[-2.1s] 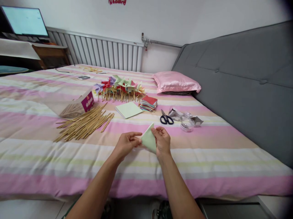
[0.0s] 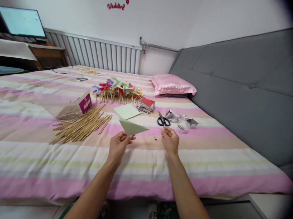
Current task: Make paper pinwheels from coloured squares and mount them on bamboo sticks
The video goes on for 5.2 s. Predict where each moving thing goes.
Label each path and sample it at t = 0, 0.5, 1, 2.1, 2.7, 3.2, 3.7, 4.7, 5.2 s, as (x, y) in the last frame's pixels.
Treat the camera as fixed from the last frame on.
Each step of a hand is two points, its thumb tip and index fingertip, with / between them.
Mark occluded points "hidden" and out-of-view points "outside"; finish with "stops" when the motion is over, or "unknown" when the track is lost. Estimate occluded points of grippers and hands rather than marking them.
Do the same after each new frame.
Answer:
folded pale green paper: (132, 128) (131, 135) (133, 139) (149, 148) (120, 131) (116, 131) (116, 132) (117, 134) (113, 138)
dark-handled scissors: (163, 120) (160, 120) (161, 126) (177, 142) (157, 153) (140, 166) (139, 166) (140, 166) (136, 173)
left hand: (134, 135)/(132, 134) (129, 136)/(129, 134) (125, 136)/(128, 133) (142, 146)/(146, 143) (118, 137)/(117, 140) (112, 136)/(111, 138) (112, 135)/(111, 138) (112, 136)/(112, 136) (106, 138)/(109, 138)
right hand: (162, 128)/(163, 127) (161, 121)/(164, 120) (159, 125)/(161, 125) (156, 145)/(164, 145) (153, 155)/(147, 164) (150, 166)/(137, 183) (151, 167)/(138, 185) (152, 167)/(135, 185) (149, 181)/(128, 191)

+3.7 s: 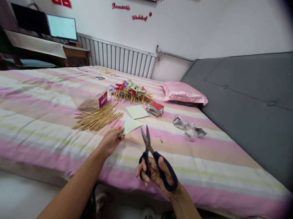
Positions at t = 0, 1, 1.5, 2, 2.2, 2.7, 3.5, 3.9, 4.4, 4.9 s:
folded pale green paper: (130, 125) (131, 127) (127, 130) (126, 130) (125, 130) (125, 130) (126, 130) (131, 134) stops
dark-handled scissors: (151, 153) (151, 153) (148, 158) stops
left hand: (126, 127)/(125, 130) (126, 128)/(126, 128) (122, 129)/(123, 130) (121, 128)/(122, 128) (120, 129)/(122, 128) (120, 129)/(122, 128) (122, 129)/(124, 127) (125, 132)/(128, 130) stops
right hand: (160, 157)/(146, 171) (161, 157)/(144, 171) (158, 167)/(137, 174) (157, 165)/(144, 179) (156, 164)/(145, 179) (150, 164)/(148, 182) (153, 167)/(147, 181) (153, 163)/(145, 179) (151, 165)/(147, 179) (151, 166)/(146, 180)

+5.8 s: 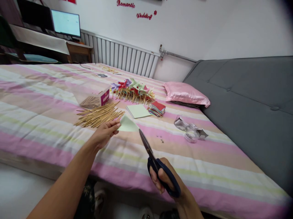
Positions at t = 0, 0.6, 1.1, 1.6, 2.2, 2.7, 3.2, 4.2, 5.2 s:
folded pale green paper: (127, 125) (151, 134) (159, 142) (156, 154) (125, 123) (126, 124) stops
dark-handled scissors: (153, 160) (166, 147) (171, 147) (160, 149) (154, 154) stops
left hand: (123, 126)/(123, 125) (145, 138)/(142, 138) (154, 146)/(152, 144) (147, 144)/(148, 144) (121, 121)/(121, 121) (122, 121)/(123, 121) stops
right hand: (158, 170)/(154, 181) (152, 150)/(157, 152) (161, 146)/(165, 148) (156, 150)/(156, 155) (169, 163)/(151, 174) (165, 163)/(150, 176) stops

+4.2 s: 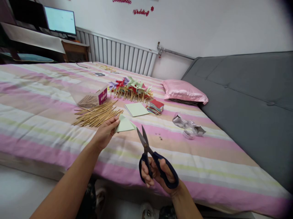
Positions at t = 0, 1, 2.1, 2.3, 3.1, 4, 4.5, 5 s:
folded pale green paper: (124, 124) (124, 124) (124, 131) (125, 131) (125, 131) (128, 137) (128, 137) (122, 127)
dark-handled scissors: (150, 153) (150, 152) (146, 156) (146, 157) (147, 157) (146, 157) (145, 160) (149, 154)
left hand: (121, 121)/(122, 121) (121, 121)/(122, 120) (121, 124)/(122, 126) (121, 124)/(121, 126) (121, 125)/(121, 126) (123, 129)/(124, 132) (123, 129)/(123, 132) (119, 122)/(119, 123)
right hand: (163, 159)/(148, 173) (163, 160)/(148, 173) (158, 165)/(143, 178) (156, 165)/(145, 181) (155, 165)/(146, 180) (154, 165)/(145, 179) (146, 163)/(146, 181) (158, 165)/(146, 176)

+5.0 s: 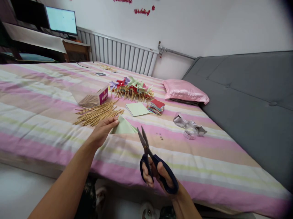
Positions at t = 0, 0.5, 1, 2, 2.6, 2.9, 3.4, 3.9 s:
folded pale green paper: (123, 127) (122, 125) (123, 126) (126, 132) (126, 132) (126, 132) (127, 133) (130, 136)
left hand: (120, 122)/(120, 123) (119, 120)/(118, 121) (119, 122)/(120, 122) (123, 125)/(123, 128) (122, 125)/(122, 127) (122, 125)/(122, 127) (123, 125)/(122, 129) (126, 128)/(125, 132)
right hand: (159, 164)/(147, 176) (157, 167)/(146, 178) (157, 164)/(146, 176) (156, 163)/(145, 176) (151, 163)/(148, 180) (147, 164)/(149, 180) (152, 165)/(149, 181) (152, 164)/(148, 179)

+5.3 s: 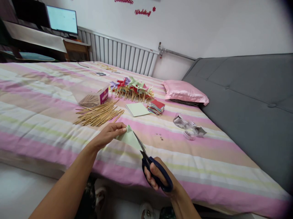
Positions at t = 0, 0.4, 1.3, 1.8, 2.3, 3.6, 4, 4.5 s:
folded pale green paper: (131, 138) (131, 139) (129, 132) (138, 133) (150, 139) (144, 143) (142, 140) (139, 139)
dark-handled scissors: (146, 159) (147, 160) (147, 160) (189, 144) (191, 147) stops
left hand: (128, 129)/(126, 133) (128, 130)/(126, 134) (126, 126)/(126, 129) (136, 130)/(135, 133) (148, 137)/(147, 140) (149, 139)/(150, 134) (143, 133)/(144, 134) (135, 127)/(136, 128)
right hand: (150, 164)/(149, 180) (150, 163)/(149, 180) (150, 171)/(150, 180) (185, 146)/(190, 151) (162, 141)/(163, 134) (152, 139)/(153, 133) (150, 141)/(152, 134) (147, 143)/(151, 137)

